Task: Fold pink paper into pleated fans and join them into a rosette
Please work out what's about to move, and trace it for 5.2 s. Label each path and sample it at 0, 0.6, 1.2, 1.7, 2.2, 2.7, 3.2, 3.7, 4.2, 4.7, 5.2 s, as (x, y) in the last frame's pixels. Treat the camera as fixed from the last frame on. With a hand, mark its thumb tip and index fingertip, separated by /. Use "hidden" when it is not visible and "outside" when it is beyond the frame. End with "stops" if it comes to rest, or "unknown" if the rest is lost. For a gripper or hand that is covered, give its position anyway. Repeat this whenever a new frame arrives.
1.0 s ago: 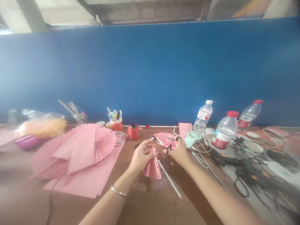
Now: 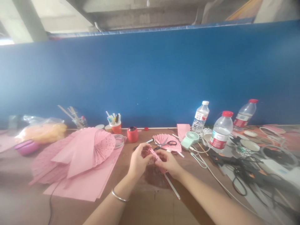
pleated pink paper strip with punched holes: (156, 157) (160, 145) (153, 150) (155, 156) (156, 156) (155, 153) (155, 155) (154, 152) (159, 149) (154, 157) (151, 157)
left hand: (152, 155)/(151, 147) (155, 155)/(156, 149) (156, 158)/(157, 149) (158, 158)/(157, 155) (155, 157)/(157, 155) (148, 152)/(152, 152) (151, 155)/(154, 154) (151, 157)/(147, 142) (148, 151)/(146, 144) (140, 150)/(142, 144) (118, 152)/(122, 147)
right hand: (155, 162)/(154, 155) (171, 143)/(162, 141) (157, 156)/(155, 153) (161, 152)/(159, 153) (161, 155)/(158, 155) (161, 153)/(159, 154) (160, 155)/(158, 157) (163, 155)/(162, 153) (163, 151)/(162, 150) (169, 148)/(170, 147) (169, 150)/(168, 146)

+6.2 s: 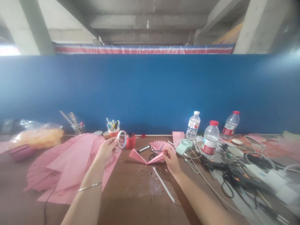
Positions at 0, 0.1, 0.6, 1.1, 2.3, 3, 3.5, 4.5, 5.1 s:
thin roll of white tape: (122, 139) (126, 139) (144, 150) (144, 153) (125, 154) (102, 151) (120, 150) (172, 146) (177, 158)
strip of white tape: hidden hidden hidden hidden (146, 153) (139, 148) (136, 152) (163, 154) (145, 133)
left hand: (120, 140)/(122, 140) (126, 141)/(127, 140) (150, 156)/(151, 152) (151, 160)/(152, 154) (131, 148)/(130, 151) (109, 144)/(107, 146) unknown
right hand: (165, 156)/(163, 154) (165, 156)/(162, 154) (157, 160)/(153, 153) (156, 161)/(154, 161) (161, 157)/(159, 154) (169, 151)/(167, 153) (173, 149)/(172, 156) (174, 154)/(171, 157) (176, 175)/(172, 162)

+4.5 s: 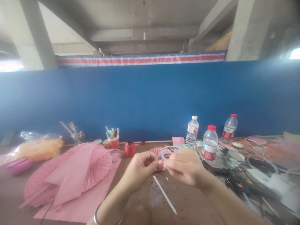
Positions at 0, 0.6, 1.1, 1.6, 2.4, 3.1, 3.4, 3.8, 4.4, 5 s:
pleated pink paper strip with punched holes: (145, 172) (145, 172) (145, 172) (145, 172) (147, 169) (133, 140) (129, 145) (137, 159) (148, 165) (152, 153)
thin roll of white tape: (170, 154) (174, 165) (178, 176) stops
strip of white tape: (162, 163) (144, 142) (147, 153) (169, 170) (186, 174) (185, 167) (176, 169) (156, 171) (154, 172) (153, 187)
left hand: (156, 160)/(156, 165) (146, 139)/(147, 136) (148, 141)/(151, 136) (138, 138)/(140, 129) (138, 162)/(141, 166) (126, 134)/(131, 132) (132, 132)/(131, 131) (144, 135)/(147, 136) (151, 136)/(158, 138) (151, 141)/(153, 136)
right hand: (172, 163)/(169, 165) (177, 184)/(173, 170) (155, 141)/(154, 138) (165, 139)/(167, 143) (176, 139)/(175, 136) (175, 137)/(172, 139) (165, 136)/(166, 142) (146, 145)/(148, 150) (152, 141)/(152, 145) (151, 143)/(150, 145)

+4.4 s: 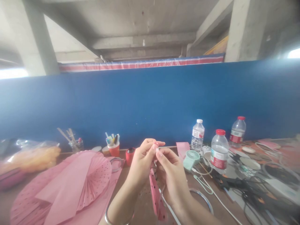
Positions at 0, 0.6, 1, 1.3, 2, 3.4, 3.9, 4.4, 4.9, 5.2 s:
pleated pink paper strip with punched holes: (155, 184) (160, 169) (158, 159) (158, 160) (160, 163) (154, 178) (145, 177) (144, 181) stops
strip of white tape: (163, 191) (162, 216) (165, 215) (164, 215) (165, 213) (157, 208) (139, 159) stops
left hand: (156, 145)/(164, 146) (157, 151)/(158, 145) (157, 155)/(158, 152) (157, 155)/(159, 153) (159, 156)/(161, 152) (139, 143)/(144, 142) (130, 138)/(132, 138) (130, 141)/(133, 140) (131, 140)/(137, 141) (133, 141)/(138, 142)
right hand: (158, 151)/(157, 155) (157, 153)/(156, 156) (157, 154)/(155, 158) (157, 154)/(156, 158) (158, 152)/(157, 158) (146, 159)/(148, 169) (140, 165)/(143, 177) (139, 166)/(141, 179) stops

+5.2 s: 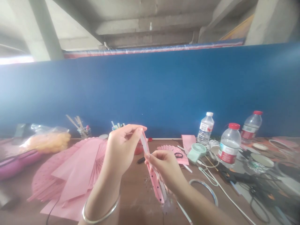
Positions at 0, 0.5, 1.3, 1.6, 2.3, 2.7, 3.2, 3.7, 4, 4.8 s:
pleated pink paper strip with punched holes: (151, 169) (151, 169) (152, 169) (152, 167) (148, 148) (145, 139) (144, 135) (143, 136) (148, 134) (137, 128)
strip of white tape: (146, 148) (146, 149) (149, 145) (151, 145) (153, 157) (147, 146) (147, 143) (148, 145) (151, 144) (143, 142)
left hand: (141, 129)/(147, 130) (141, 128)/(145, 129) (143, 126)/(149, 123) (153, 140)/(155, 140) (147, 133)/(148, 134) (144, 130)/(144, 131) (145, 129)/(146, 130) (145, 128)/(145, 129) (149, 128)/(149, 131) (139, 127)/(139, 130)
right hand: (145, 153)/(148, 167) (145, 154)/(148, 166) (148, 152)/(147, 160) (151, 149)/(150, 156) (150, 150)/(147, 161) (149, 150)/(146, 164) (150, 149)/(149, 162) (149, 150)/(147, 160) (152, 149)/(149, 161) (147, 152)/(142, 161)

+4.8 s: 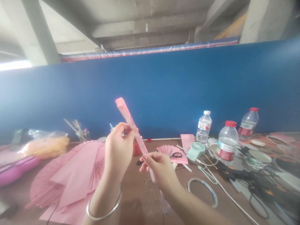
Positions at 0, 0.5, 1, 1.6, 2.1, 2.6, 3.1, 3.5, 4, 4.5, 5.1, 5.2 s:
pleated pink paper strip with punched holes: (135, 130) (136, 131) (132, 128) (126, 129) (123, 130) (124, 130) (130, 126) (128, 129) (139, 139) (151, 141) (161, 145) (162, 147)
strip of white tape: (140, 143) (140, 143) (137, 141) (132, 137) (128, 138) (128, 135) (132, 129) (128, 129) (139, 139) (151, 141) (160, 143) (161, 145)
left hand: (136, 129)/(136, 131) (137, 129)/(136, 132) (135, 128)/(135, 131) (128, 124)/(126, 127) (123, 123)/(121, 126) (124, 122)/(123, 125) (148, 141)/(146, 141) (141, 133)/(142, 139) (120, 125)/(127, 132) (129, 130)/(130, 130) (155, 138)/(156, 135) (155, 140)/(156, 137)
right hand: (144, 154)/(140, 163) (145, 154)/(141, 165) (144, 153)/(141, 168) (140, 157)/(136, 168) (137, 163)/(137, 156) (142, 161)/(142, 162) (145, 154)/(146, 151) (149, 150)/(152, 157) (161, 151)/(165, 156) (179, 145)/(182, 152) (162, 145)/(162, 146) (162, 147)/(163, 147)

